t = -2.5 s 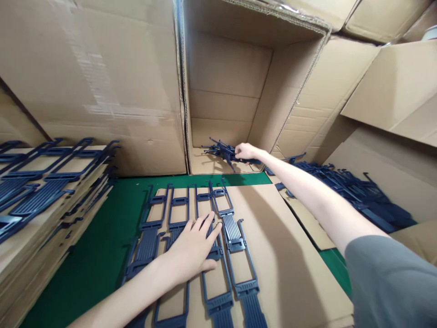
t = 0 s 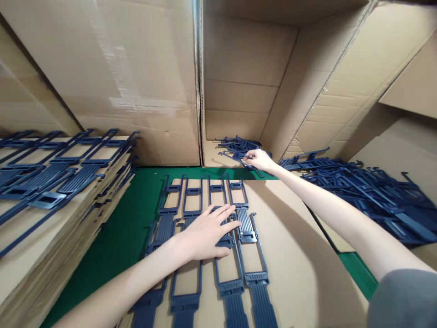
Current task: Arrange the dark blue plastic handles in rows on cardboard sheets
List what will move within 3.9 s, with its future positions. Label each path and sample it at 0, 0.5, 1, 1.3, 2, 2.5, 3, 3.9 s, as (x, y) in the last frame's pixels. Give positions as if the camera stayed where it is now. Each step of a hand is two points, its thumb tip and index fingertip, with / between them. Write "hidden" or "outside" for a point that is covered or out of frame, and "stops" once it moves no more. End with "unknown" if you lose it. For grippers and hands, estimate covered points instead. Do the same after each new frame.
dark blue plastic handle: (249, 165) (249, 189) (283, 205) (276, 208) (261, 204) stops
dark blue plastic handle: hidden hidden hidden hidden hidden (262, 160) (266, 156) (253, 210)
left hand: (228, 254)/(241, 224) (229, 253)/(242, 224) (227, 251)/(242, 223) (227, 251)/(243, 225) (226, 252)/(242, 224) (226, 252)/(242, 224) (226, 252)/(241, 225) (245, 218)/(235, 226)
right hand: (247, 163)/(244, 162) (246, 181)/(244, 183) (286, 198)/(286, 193) (282, 202)/(281, 200) (266, 200)/(265, 198) (263, 172)/(266, 172) (274, 153)/(273, 154) (276, 165)/(268, 157)

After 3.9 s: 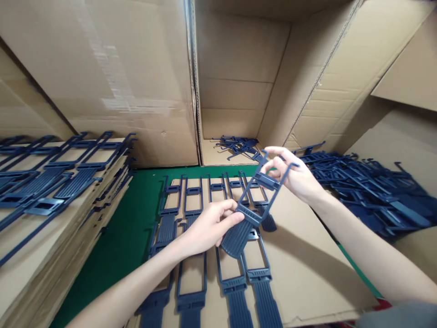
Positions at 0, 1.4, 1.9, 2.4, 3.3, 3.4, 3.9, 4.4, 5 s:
dark blue plastic handle: (254, 206) (293, 261) (288, 266) (316, 262) (297, 267) (298, 267) (301, 262) (288, 262) (288, 262)
left hand: (247, 214)/(237, 223) (267, 314)/(285, 290) (266, 305)/(289, 278) (274, 316)/(286, 278) (285, 302)/(284, 263) (286, 294)/(282, 253) (288, 293)/(290, 252) (276, 275)/(280, 252) (283, 264)/(285, 234)
right hand: (275, 161)/(266, 153) (302, 253)/(294, 242) (296, 253)/(293, 251) (324, 255)/(325, 253) (303, 254)/(298, 248) (304, 255)/(300, 248) (306, 249)/(299, 240) (295, 247)/(289, 240) (295, 247)/(288, 240)

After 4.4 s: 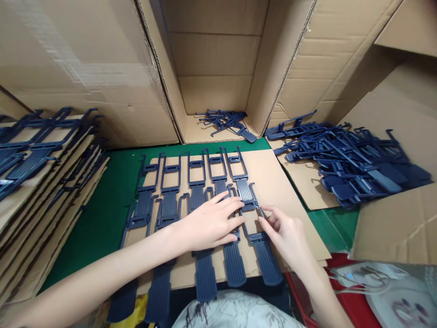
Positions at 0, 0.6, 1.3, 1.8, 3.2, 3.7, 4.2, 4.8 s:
dark blue plastic handle: hidden hidden hidden (296, 150) (256, 175) stops
left hand: (238, 241)/(246, 222) (248, 232)/(254, 206) (262, 206)/(258, 177) (252, 195)/(248, 173) (246, 189)/(243, 174) (247, 189)/(244, 173) (247, 190)/(250, 177) (246, 191)/(250, 177)
right hand: (262, 217)/(259, 211) (262, 217)/(259, 211) (292, 172)/(292, 167) (304, 156)/(293, 143) (259, 160)/(257, 157) (258, 163)/(255, 158) (262, 157)/(260, 155) (241, 137)/(245, 128)

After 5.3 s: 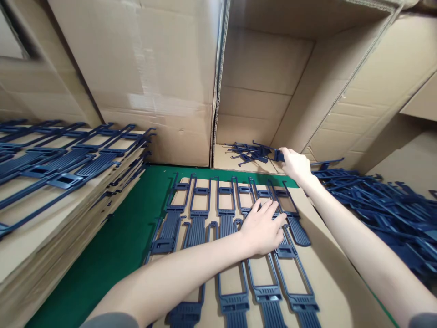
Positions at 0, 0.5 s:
dark blue plastic handle: (273, 156) (348, 216)
right hand: (283, 162)/(279, 150) (356, 236)/(366, 211)

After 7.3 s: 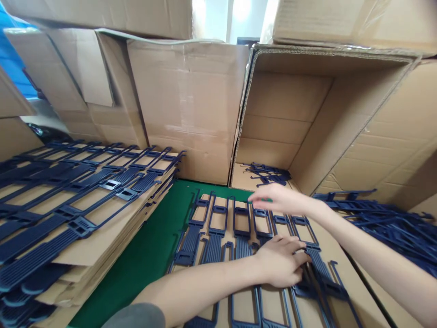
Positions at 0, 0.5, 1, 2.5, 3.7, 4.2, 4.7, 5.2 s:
dark blue plastic handle: hidden (269, 180) (271, 180) (362, 258) (353, 252) (335, 246) (335, 249) (330, 250)
left hand: (305, 272)/(309, 260) (305, 272)/(308, 261) (306, 271)/(309, 261) (305, 262)/(314, 259) (304, 263)/(314, 260) (305, 264)/(313, 259) (305, 267)/(312, 260) (304, 269)/(311, 259)
right hand: (251, 205)/(246, 203) (267, 186)/(266, 182) (273, 183)/(271, 183) (347, 236)/(343, 226) (351, 237)/(348, 234) (338, 238)/(337, 236) (337, 239)/(336, 238) (309, 176)/(306, 172)

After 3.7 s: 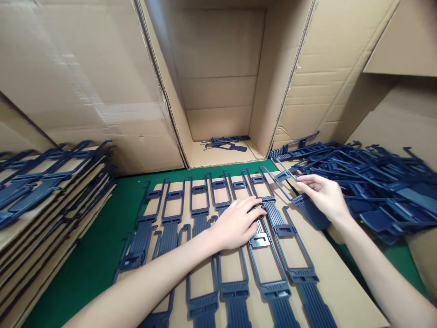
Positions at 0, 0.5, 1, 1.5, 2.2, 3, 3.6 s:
dark blue plastic handle: (300, 196) (288, 196) (288, 198) (280, 202) stops
dark blue plastic handle: (230, 147) (230, 147) (230, 147) (230, 147) (228, 154) (230, 153) (216, 149)
left hand: (257, 223)/(267, 216) (258, 224)/(266, 216) (258, 226)/(266, 217) (259, 228)/(265, 217) stops
right hand: (297, 184)/(296, 182) (290, 188)/(290, 186) (289, 189)/(289, 188) (238, 135)/(239, 133) (227, 157)/(228, 156) (235, 159)/(232, 152) (218, 151)/(218, 148)

